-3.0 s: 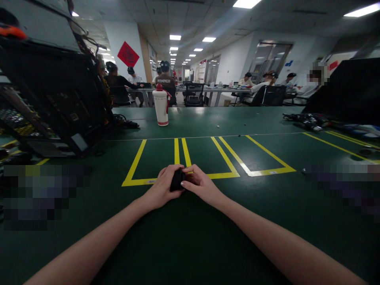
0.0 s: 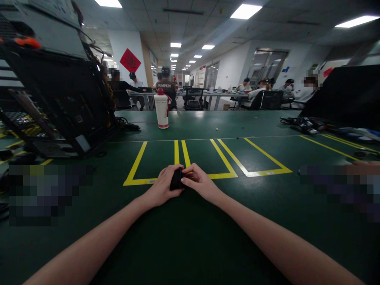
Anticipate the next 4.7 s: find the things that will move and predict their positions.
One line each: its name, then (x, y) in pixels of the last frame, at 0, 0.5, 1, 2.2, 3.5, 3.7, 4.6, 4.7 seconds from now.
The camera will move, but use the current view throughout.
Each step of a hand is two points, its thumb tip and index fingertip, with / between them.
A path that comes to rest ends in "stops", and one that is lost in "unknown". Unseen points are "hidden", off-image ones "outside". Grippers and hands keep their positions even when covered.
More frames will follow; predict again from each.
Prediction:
small black device: (177, 180) (177, 179) (177, 179) (177, 179) (176, 179) (176, 179) (176, 186) (174, 192)
left hand: (182, 189)/(185, 168) (182, 189)/(185, 168) (182, 189)/(185, 168) (182, 189)/(185, 169) (181, 189)/(185, 168) (181, 189)/(184, 168) (180, 196)/(183, 174) (179, 203)/(183, 178)
right hand: (184, 180)/(183, 174) (183, 185)/(183, 174) (184, 181)/(183, 173) (184, 181)/(183, 174) (184, 181)/(183, 174) (183, 183)/(183, 173) (183, 192)/(183, 179) (183, 199)/(182, 185)

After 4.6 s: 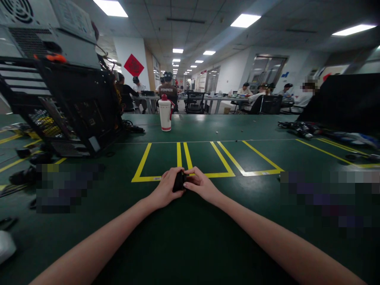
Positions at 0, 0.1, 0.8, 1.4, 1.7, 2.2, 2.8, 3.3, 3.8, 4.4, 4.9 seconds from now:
small black device: (179, 181) (178, 187) (178, 191) stops
left hand: (183, 191)/(186, 171) (182, 196)/(186, 175) (182, 201)/(185, 179) stops
right hand: (186, 186)/(185, 176) (186, 192)/(185, 180) (185, 196)/(183, 183) (186, 196)/(183, 183) (186, 195)/(184, 186) (186, 196)/(183, 185) stops

